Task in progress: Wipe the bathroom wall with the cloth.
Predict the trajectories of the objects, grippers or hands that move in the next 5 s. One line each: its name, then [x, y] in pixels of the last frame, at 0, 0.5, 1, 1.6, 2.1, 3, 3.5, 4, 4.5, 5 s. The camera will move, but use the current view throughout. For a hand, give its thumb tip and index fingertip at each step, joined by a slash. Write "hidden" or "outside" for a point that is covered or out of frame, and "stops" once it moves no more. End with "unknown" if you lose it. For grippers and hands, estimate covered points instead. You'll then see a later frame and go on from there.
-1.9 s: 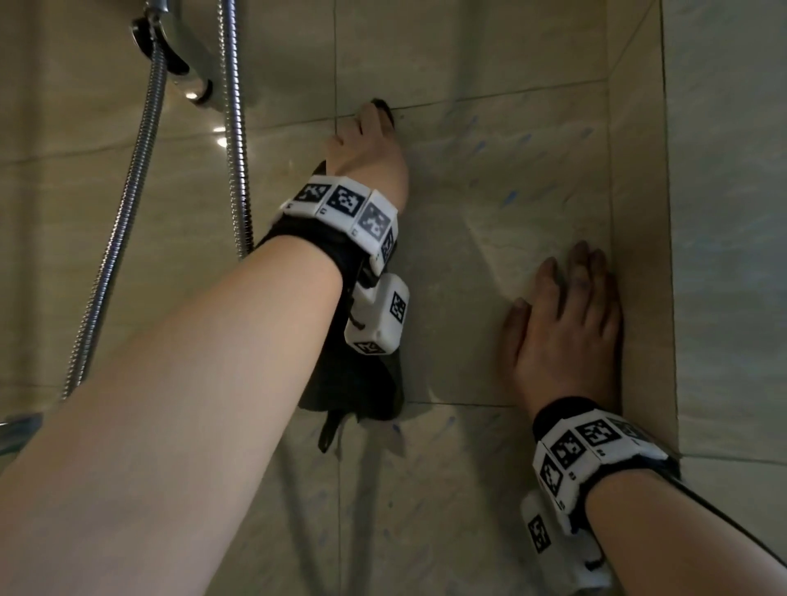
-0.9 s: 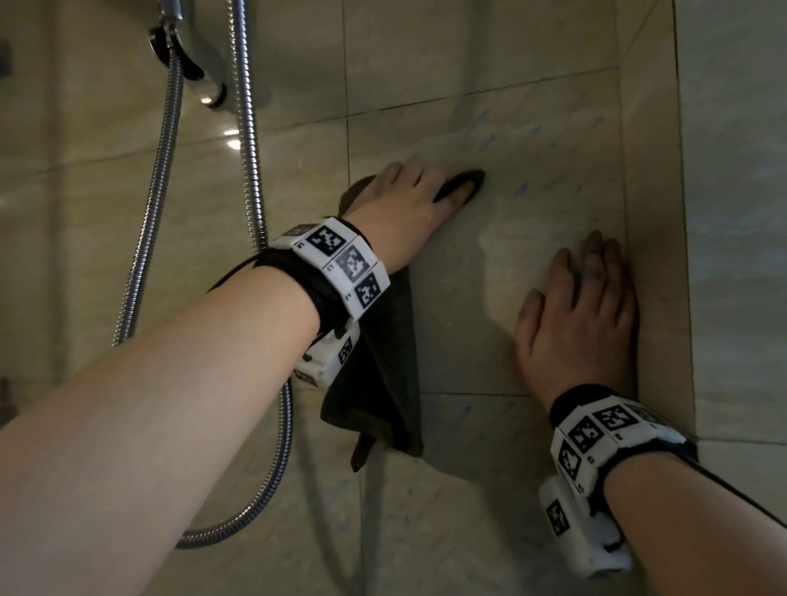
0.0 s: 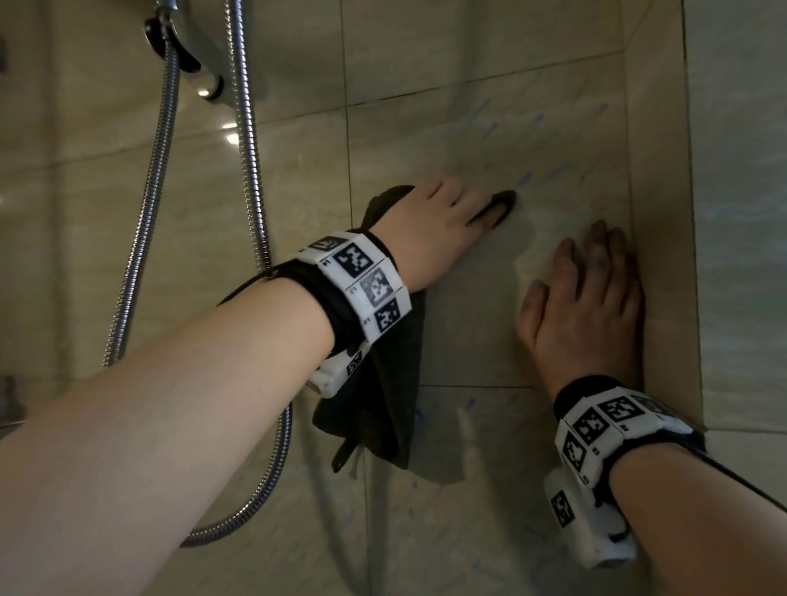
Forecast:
dark green cloth: [387, 362] [416, 332] [425, 317] [469, 322] [469, 354] [452, 329] [418, 415] [446, 413] [370, 419] [487, 497]
left hand: [452, 239]/[473, 219] [450, 179]/[483, 127] [463, 152]/[497, 108] [452, 124]/[454, 108] [421, 152]/[414, 120] [452, 154]/[457, 169] [421, 216]/[453, 220] [413, 247]/[443, 256] [321, 234]/[343, 237] [420, 247]/[419, 292]
right hand: [546, 280]/[578, 244] [542, 280]/[575, 242] [543, 283]/[576, 244] [544, 282]/[578, 243] [542, 282]/[576, 243] [544, 282]/[577, 246] [539, 284]/[574, 241] [497, 242]/[493, 266] [410, 317]/[403, 323] [416, 269]/[410, 283]

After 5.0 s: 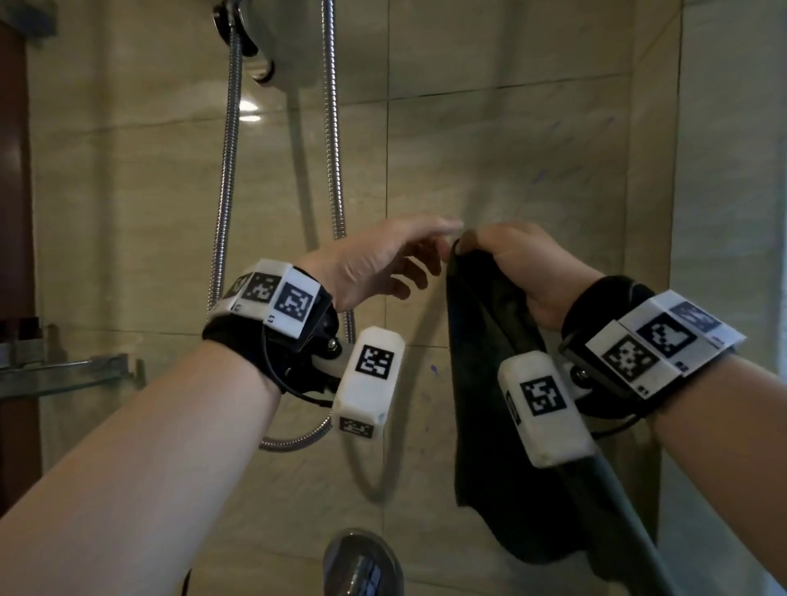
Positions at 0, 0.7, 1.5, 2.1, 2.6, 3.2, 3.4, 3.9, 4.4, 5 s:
dark green cloth: [498, 424] [472, 394] [399, 306] [380, 320] [387, 309] [563, 93] [417, 296] [533, 223] [521, 109] [514, 257]
left hand: [463, 225]/[455, 263] [439, 252]/[453, 257] [425, 211]/[396, 155] [414, 175]/[420, 117] [435, 153]/[461, 100] [540, 126]/[566, 90] [512, 115]/[543, 83] [497, 238]/[520, 235] [493, 137]/[523, 101] [472, 255]/[481, 260]
right hand: [452, 244]/[444, 257] [460, 226]/[451, 238] [516, 285]/[562, 240] stops

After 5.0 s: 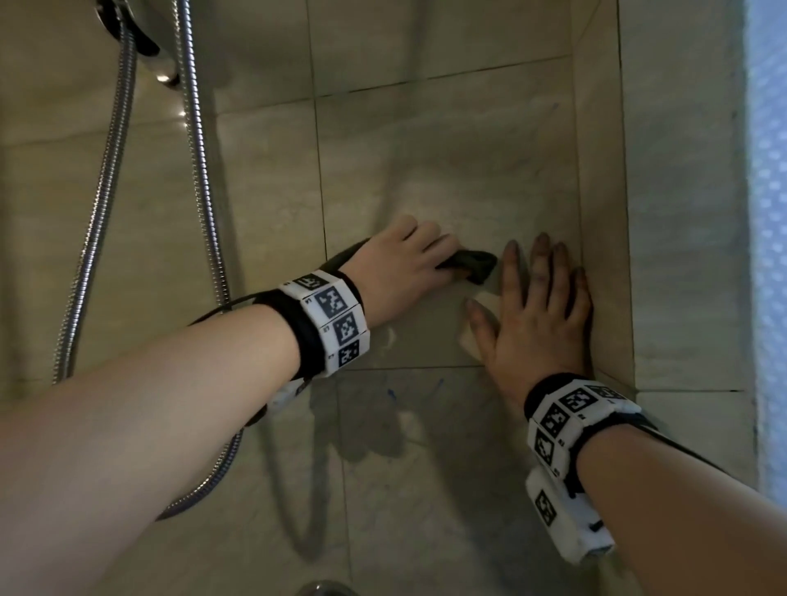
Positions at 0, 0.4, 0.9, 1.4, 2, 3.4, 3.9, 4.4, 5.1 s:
dark green cloth: [467, 263] [435, 161] [379, 441] [414, 442] [368, 502] [447, 452] [491, 362] [519, 417] [518, 305]
left hand: [421, 265]/[434, 268] [400, 193]/[436, 155] [453, 276]/[479, 265] [415, 260]/[419, 275] [366, 241]/[368, 245] [357, 246]/[365, 246] [450, 322]/[453, 336] [428, 180]/[422, 109] [422, 177]/[412, 125]
right hand: [474, 298]/[520, 246] [472, 300]/[517, 248] [482, 310]/[517, 261] [475, 267]/[457, 267] [398, 310]/[403, 315] [398, 400]/[410, 361] [464, 198]/[515, 129] [510, 313]/[569, 260] [505, 212]/[511, 241]

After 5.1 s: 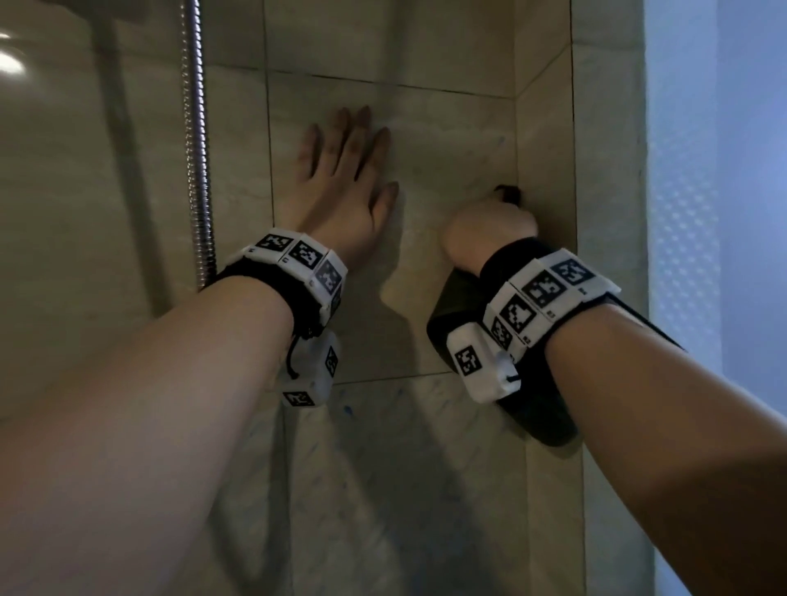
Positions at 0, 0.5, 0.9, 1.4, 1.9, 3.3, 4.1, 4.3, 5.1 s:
dark green cloth: [473, 313] [448, 419] [463, 304] [489, 325] [457, 332] [480, 370] [511, 352] [474, 382] outside
left hand: [389, 182]/[378, 127] [389, 185]/[376, 133] [390, 185]/[376, 133] [388, 189]/[376, 138] [388, 187]/[377, 134] [387, 185]/[376, 132] [391, 189]/[379, 139] [391, 238]/[384, 187] [341, 463]/[351, 411]
right hand: [466, 227]/[467, 254] [458, 347]/[462, 326] [458, 211]/[460, 241] [477, 229]/[506, 169] [456, 240]/[457, 259] [440, 222]/[451, 249] [471, 205]/[485, 194] [468, 282]/[484, 262] [475, 528]/[471, 444]

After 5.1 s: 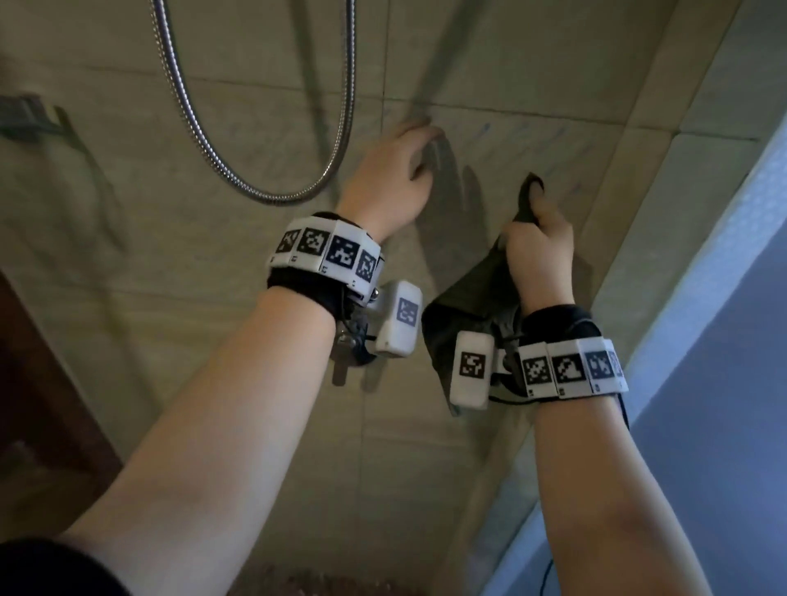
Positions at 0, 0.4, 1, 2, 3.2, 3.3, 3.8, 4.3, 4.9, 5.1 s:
dark green cloth: [480, 307] [473, 374] [462, 403] [437, 401] [434, 401] [421, 397] [396, 414] [421, 412] [421, 408] [407, 413]
left hand: [421, 163]/[437, 128] [367, 286]/[355, 264] [361, 328]/[334, 327] [366, 324]/[336, 322] [363, 325]/[337, 325] [363, 326]/[339, 326] stops
right hand: [514, 239]/[535, 186] [490, 322]/[526, 279] [482, 360]/[527, 328] [456, 365]/[495, 334] [445, 372]/[481, 335] [433, 369]/[466, 329] [393, 371]/[391, 324] [430, 367]/[439, 322] [438, 367]/[466, 323] [417, 373]/[427, 324]

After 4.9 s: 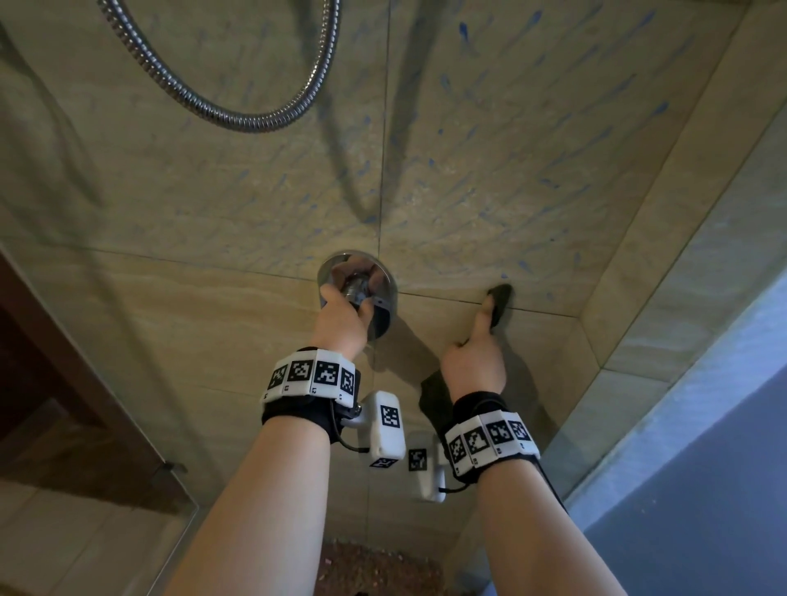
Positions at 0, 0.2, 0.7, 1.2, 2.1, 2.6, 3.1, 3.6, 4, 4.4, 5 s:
dark green cloth: [435, 391] [419, 396] [459, 391] [479, 393] [456, 385] [480, 367] [479, 374] [482, 378] [491, 373] [489, 363] [491, 376]
right hand: [457, 344]/[494, 293] [432, 350]/[446, 293] [490, 361]/[543, 317] [499, 351]/[533, 299] [478, 347]/[515, 292] [518, 336]/[574, 290] [516, 345]/[572, 301] [506, 343]/[558, 291] [518, 336]/[568, 282] [517, 324]/[564, 264] [516, 336]/[553, 280]

